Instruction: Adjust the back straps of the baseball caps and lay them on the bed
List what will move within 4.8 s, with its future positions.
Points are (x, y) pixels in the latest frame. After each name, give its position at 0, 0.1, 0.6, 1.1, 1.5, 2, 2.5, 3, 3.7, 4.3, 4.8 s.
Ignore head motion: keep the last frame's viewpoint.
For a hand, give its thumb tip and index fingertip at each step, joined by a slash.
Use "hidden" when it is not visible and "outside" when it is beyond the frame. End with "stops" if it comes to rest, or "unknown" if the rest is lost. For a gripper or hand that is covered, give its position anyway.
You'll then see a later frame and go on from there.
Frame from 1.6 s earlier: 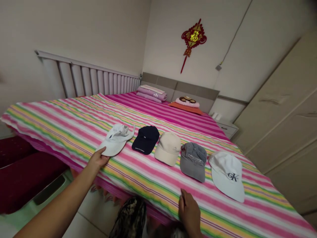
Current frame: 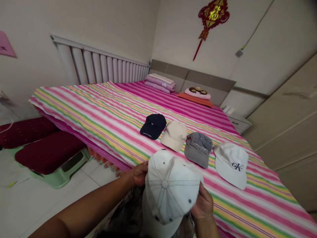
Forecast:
white cap with pony logo: (171, 190) (173, 192) (170, 199) (171, 212) (175, 214) (178, 216) (181, 228) (174, 233) (169, 231) (170, 234) (171, 234)
left hand: (152, 170)/(165, 162) (152, 169)/(166, 163) (149, 164)/(161, 167) (153, 180)/(165, 176) (158, 177)/(163, 181) (170, 175)/(171, 175) (181, 184)/(180, 185) (176, 190)/(178, 195) (176, 193)/(177, 196) (178, 195)/(179, 198) (186, 201)/(184, 202)
right hand: (198, 182)/(193, 177) (202, 186)/(196, 182) (197, 194)/(190, 187) (209, 201)/(197, 198) (199, 203)/(188, 186) (207, 213)/(202, 203) (229, 201)/(206, 186) (214, 207)/(212, 219) (198, 206)/(202, 220) (196, 204)/(202, 218) (194, 208)/(200, 221)

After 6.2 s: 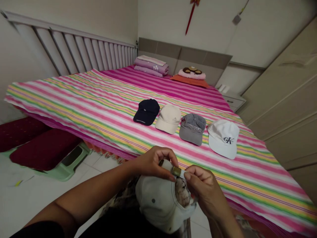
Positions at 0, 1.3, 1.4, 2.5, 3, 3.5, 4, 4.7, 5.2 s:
left hand: (174, 181)/(177, 167) (171, 179)/(171, 166) (171, 178)/(171, 165) (171, 176)/(176, 166) (172, 174)/(173, 165) (170, 173)/(172, 165) (169, 171)/(171, 164) (169, 176)/(171, 167) (172, 173)/(170, 163)
right hand: (184, 171)/(185, 180) (178, 168)/(180, 177) (178, 168)/(180, 177) (175, 168)/(176, 176) (176, 171)/(177, 177) (176, 170)/(175, 176) (173, 171)/(173, 178) (171, 170)/(172, 176) (167, 177)/(173, 163)

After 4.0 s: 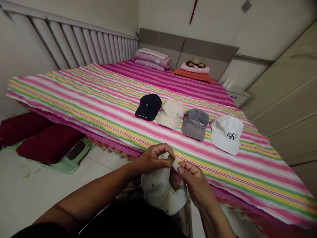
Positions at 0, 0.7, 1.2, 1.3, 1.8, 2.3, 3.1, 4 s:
white cap with pony logo: (162, 188) (160, 190) (160, 191) (161, 191) (161, 188) (160, 187) (164, 187) (177, 202)
left hand: (172, 165)/(174, 158) (172, 170)/(175, 161) (175, 167)/(174, 157) (176, 167)/(174, 158) (170, 157)/(172, 158) (177, 168)/(180, 167) (178, 161)/(173, 163) (193, 175)/(189, 164)
right hand: (177, 165)/(176, 172) (174, 164)/(175, 170) (170, 171)/(176, 158) (171, 169)/(175, 160) (175, 167)/(175, 167) (174, 170)/(175, 170) (183, 161)/(179, 169) (199, 169)/(201, 178)

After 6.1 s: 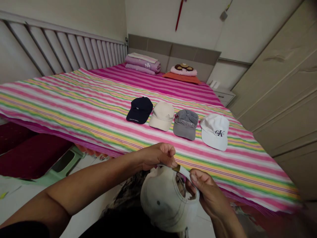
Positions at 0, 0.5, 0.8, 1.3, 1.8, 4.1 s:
white cap with pony logo: (167, 199) (167, 199) (167, 193) (172, 191) (169, 184) (156, 165)
left hand: (179, 167)/(171, 156) (180, 170)/(176, 170) (177, 159)/(175, 161) (173, 151)/(180, 148) (151, 160)/(156, 162) (142, 145)/(153, 145)
right hand: (191, 174)/(192, 186) (191, 172)/(193, 185) (190, 168)/(188, 176) (201, 160)/(197, 167) (191, 148)/(186, 156) (180, 142)/(165, 138)

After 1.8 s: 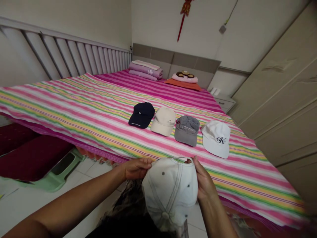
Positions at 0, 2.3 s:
white cap with pony logo: (170, 192) (158, 171)
left hand: (153, 166)/(158, 168) (144, 151)/(155, 150)
right hand: (193, 155)/(188, 162) (182, 149)/(167, 144)

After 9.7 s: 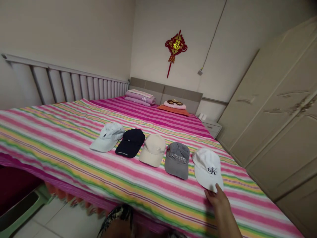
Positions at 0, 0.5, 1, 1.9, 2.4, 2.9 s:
white cap with CK logo: (208, 169) (211, 171) outside outside outside outside
right hand: (214, 180)/(211, 181) (211, 199)/(209, 192) (187, 212)/(185, 213) (166, 220)/(159, 208) outside/(152, 222) (178, 210)/(182, 225)

